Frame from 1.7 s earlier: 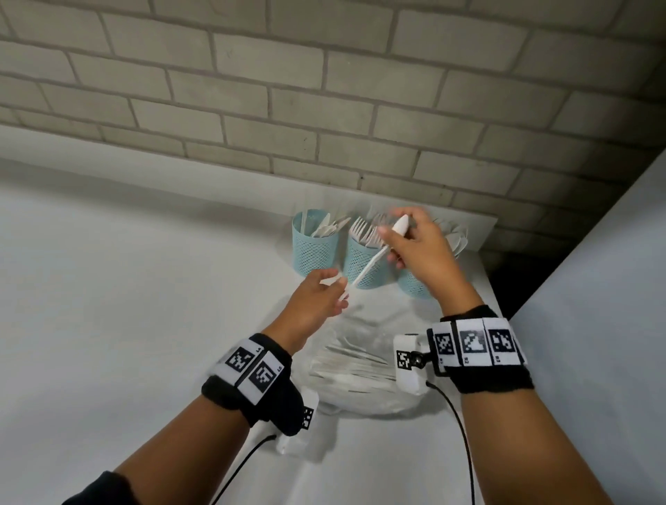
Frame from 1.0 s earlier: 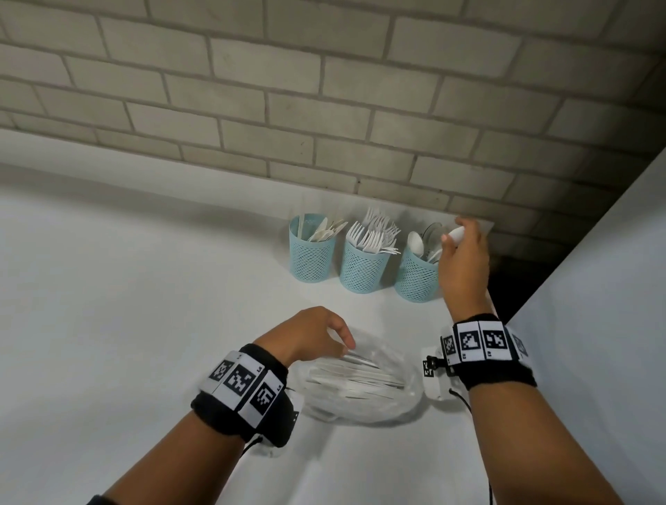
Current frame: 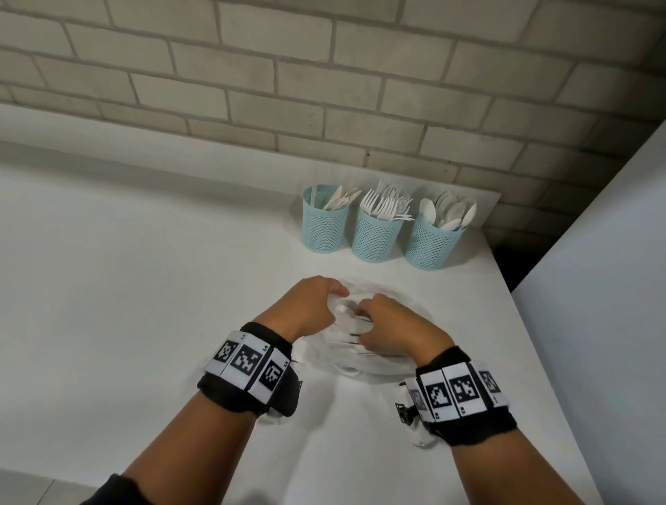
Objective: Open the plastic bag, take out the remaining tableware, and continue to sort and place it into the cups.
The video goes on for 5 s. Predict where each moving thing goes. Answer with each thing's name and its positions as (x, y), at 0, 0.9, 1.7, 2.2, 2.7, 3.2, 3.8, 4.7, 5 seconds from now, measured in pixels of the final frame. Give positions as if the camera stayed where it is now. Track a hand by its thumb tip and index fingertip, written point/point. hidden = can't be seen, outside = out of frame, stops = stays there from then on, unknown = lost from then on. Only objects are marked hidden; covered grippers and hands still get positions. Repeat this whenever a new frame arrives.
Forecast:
white plastic knife: hidden hidden hidden (363, 270) (354, 271) (352, 272) (382, 161) hidden hidden
white plastic knife: hidden hidden hidden (363, 270) (352, 271) (347, 271) (319, 246) (307, 207) (349, 146)
white plastic spoon: hidden hidden (382, 299) (367, 258) (356, 259) (351, 257) (319, 234) (297, 187) (292, 199)
white plastic fork: hidden hidden hidden (362, 263) (349, 251) (341, 249) (307, 228) (286, 188) (281, 195)
left hand: (329, 314)/(348, 289) (329, 313)/(351, 287) (353, 316)/(352, 286) (375, 269)/(382, 276) (364, 273)/(366, 273) (350, 263)/(357, 268) (313, 247)/(324, 247) (304, 199)/(311, 203) (297, 206)/(303, 207)
right hand: (361, 333)/(355, 319) (348, 335)/(357, 299) (353, 287)/(352, 284) (364, 219)/(350, 228) (358, 238)/(355, 235) (361, 242)/(364, 237) (419, 133)/(418, 126) (301, 190)/(325, 191) (368, 117)/(371, 126)

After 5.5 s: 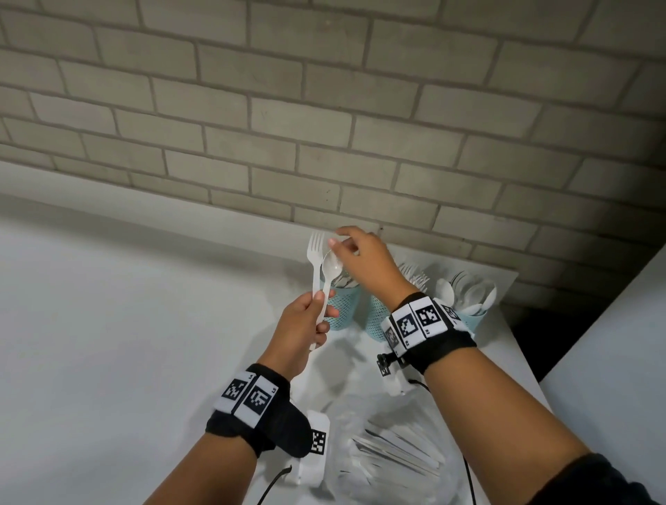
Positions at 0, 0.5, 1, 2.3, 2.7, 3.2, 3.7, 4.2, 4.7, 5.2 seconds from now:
clear plastic bag of cutlery: (393, 453) (393, 453) (393, 453) (387, 453) (366, 456) (365, 454) (369, 451) (377, 440) stops
white plastic spoon: (327, 286) (424, 283) (465, 300) hidden hidden hidden hidden hidden hidden hidden
white plastic fork: (316, 276) (372, 294) (394, 303) hidden hidden hidden hidden hidden hidden hidden
pair of white plastic knives: hidden hidden hidden hidden hidden hidden hidden hidden (390, 369) (390, 354)
pair of white plastic spoons: hidden hidden hidden hidden hidden hidden hidden (383, 403) (405, 330) (388, 320)
left hand: (321, 291)/(336, 292) (368, 308)/(384, 321) (384, 319)/(404, 331) (365, 427)/(368, 383) (339, 411)/(372, 371) (345, 400)/(375, 369) (348, 399)/(379, 374) (344, 394)/(369, 367) (399, 345)/(413, 358) (399, 343)/(414, 357)
right hand: (331, 237)/(334, 230) (457, 235)/(447, 236) (465, 282)/(462, 284) (386, 331)/(379, 340) (366, 456)/(374, 421) (359, 451)/(368, 417) (368, 430)/(365, 405) (387, 422)/(380, 412) (395, 326)/(391, 322) (387, 317)/(379, 319)

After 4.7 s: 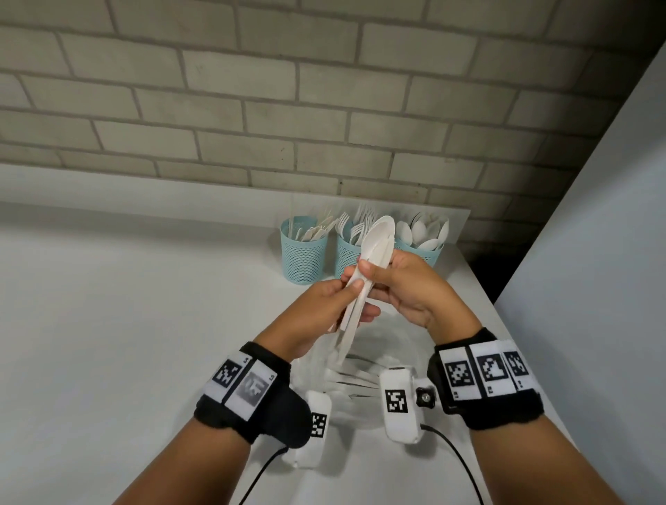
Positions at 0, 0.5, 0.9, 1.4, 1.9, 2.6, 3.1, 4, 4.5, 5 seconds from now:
pair of white plastic knives: (357, 302) (356, 289) (351, 283) (344, 257) (321, 188) hidden hidden hidden hidden hidden
pair of white plastic spoons: (367, 266) (351, 260) (346, 251) (323, 242) (293, 227) (314, 231) (405, 217) hidden hidden hidden
left hand: (362, 279)/(377, 289) (363, 277)/(378, 288) (347, 264)/(364, 270) (327, 253)/(342, 256) (296, 239)/(313, 244) (304, 232)/(330, 243) (372, 265)/(374, 279) (321, 366)/(332, 323) (326, 365)/(338, 318) (323, 357)/(336, 317)
right hand: (357, 263)/(354, 260) (350, 257)/(343, 261) (350, 256)/(354, 251) (344, 228)/(350, 224) (317, 167)/(325, 167) (308, 180)/(298, 192) (420, 180)/(420, 181) (381, 248)/(368, 254) (340, 385)/(347, 363) (337, 385)/(360, 369)

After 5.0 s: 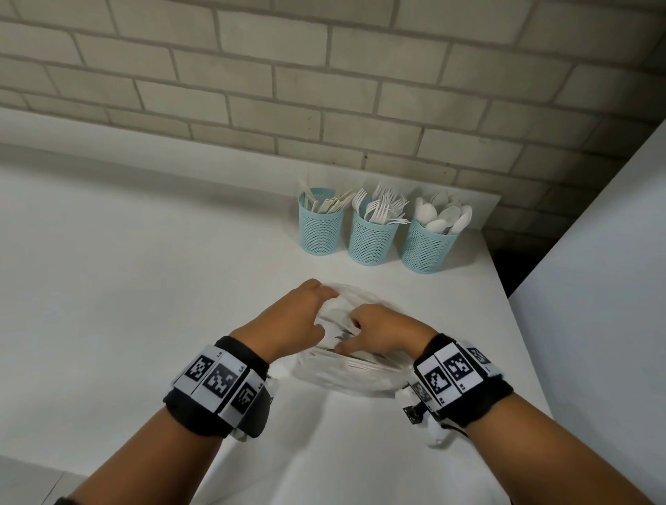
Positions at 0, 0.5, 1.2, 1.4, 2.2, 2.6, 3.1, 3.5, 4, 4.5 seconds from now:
bunch of white plastic spoons: hidden (360, 324) (375, 242) (371, 233) (346, 235) (351, 234) (353, 234) (366, 238) (398, 225) (455, 206)
white plastic knife: hidden hidden (375, 246) (370, 245) (346, 246) (348, 254) (348, 258) (353, 266) (362, 257) (357, 242)
left hand: (322, 323)/(339, 288) (318, 317)/(331, 278) (377, 261)/(368, 267) (371, 247)/(377, 259) (342, 248)/(356, 247) (348, 247)/(354, 248) (343, 245)/(357, 250) (351, 245)/(367, 267) (363, 238)/(376, 266) (354, 240)/(371, 251)
right hand: (333, 350)/(355, 339) (361, 343)/(374, 335) (360, 244)/(358, 241) (361, 228)/(356, 227) (372, 215)/(367, 207) (370, 206)/(382, 199) (365, 214)/(372, 206) (369, 218)/(368, 208) (409, 192)/(408, 198) (462, 169)/(471, 169)

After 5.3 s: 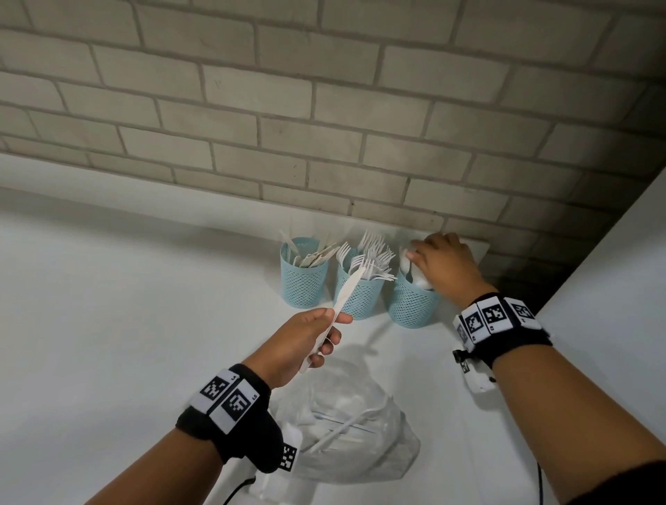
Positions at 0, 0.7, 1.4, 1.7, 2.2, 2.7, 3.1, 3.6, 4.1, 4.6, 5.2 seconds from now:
clear plastic bag of cutlery: (347, 425) (347, 425) (335, 422) (333, 423) (328, 442) (324, 435) (326, 423) (332, 420) (332, 422) (334, 412) (336, 418)
white plastic knife: (335, 310) (332, 230) hidden hidden hidden hidden hidden hidden hidden hidden hidden
bunch of white plastic forks: hidden hidden hidden hidden hidden hidden hidden hidden (330, 386) (353, 368) (352, 287)
white plastic spoon: hidden hidden hidden hidden hidden hidden hidden hidden hidden (351, 360) (343, 296)
white plastic knife: hidden hidden hidden hidden hidden hidden hidden hidden hidden (360, 391) (329, 335)
left hand: (331, 308)/(352, 320) (308, 293)/(292, 289) (320, 406)/(329, 399) (323, 417)/(327, 398) (298, 398)/(318, 362) (291, 402)/(329, 363) (287, 399)/(324, 364) (295, 398)/(322, 350) (291, 402)/(313, 342) (308, 396)/(308, 339) (355, 328)/(362, 345)
right hand: (411, 259)/(415, 250) (355, 194)/(349, 189) (300, 234)/(295, 224) (317, 301)/(308, 311) (314, 448)/(313, 413) (310, 444)/(313, 419) (305, 428)/(316, 389) (312, 423)/(323, 382) (315, 409)/(329, 384) (325, 365)/(333, 362) (327, 276)/(324, 273)

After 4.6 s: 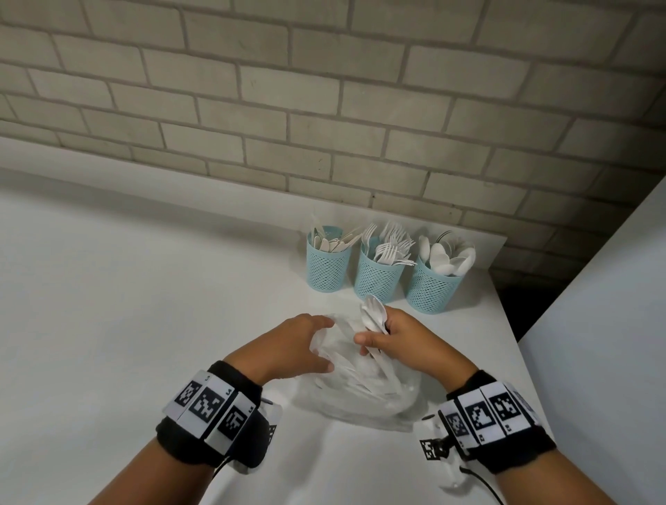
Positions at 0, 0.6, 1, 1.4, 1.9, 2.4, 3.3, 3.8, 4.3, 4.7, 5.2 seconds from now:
bunch of white plastic forks: (377, 338) (377, 266) (378, 274) (364, 280) (377, 271) (364, 269) (412, 221) (395, 227) hidden hidden hidden
white plastic spoon: (376, 331) (370, 273) (363, 274) (338, 269) (321, 276) (352, 277) (356, 248) (341, 247) (353, 250) (440, 224) hidden
white plastic knife: (383, 359) (356, 307) (343, 310) (325, 301) (311, 299) (327, 302) (317, 273) (312, 276) (323, 276) (344, 284) (355, 287)
left hand: (335, 362)/(335, 315) (380, 301)/(386, 318) (361, 284)/(376, 303) (338, 278)/(353, 296) (326, 280)/(343, 295) (344, 277)/(359, 289) (329, 263)/(340, 273) (321, 272)/(335, 263) (334, 267)/(347, 268) (351, 251)/(372, 260) (359, 265)/(368, 249)
right hand: (351, 336)/(358, 333) (355, 255)/(353, 252) (357, 255)/(338, 270) (363, 268)/(386, 240) (377, 272)/(384, 287) (346, 267)/(351, 272) (407, 201)/(404, 200) (389, 212)/(411, 195) (365, 202)/(373, 189) (487, 170)/(470, 176) (447, 246)/(440, 243)

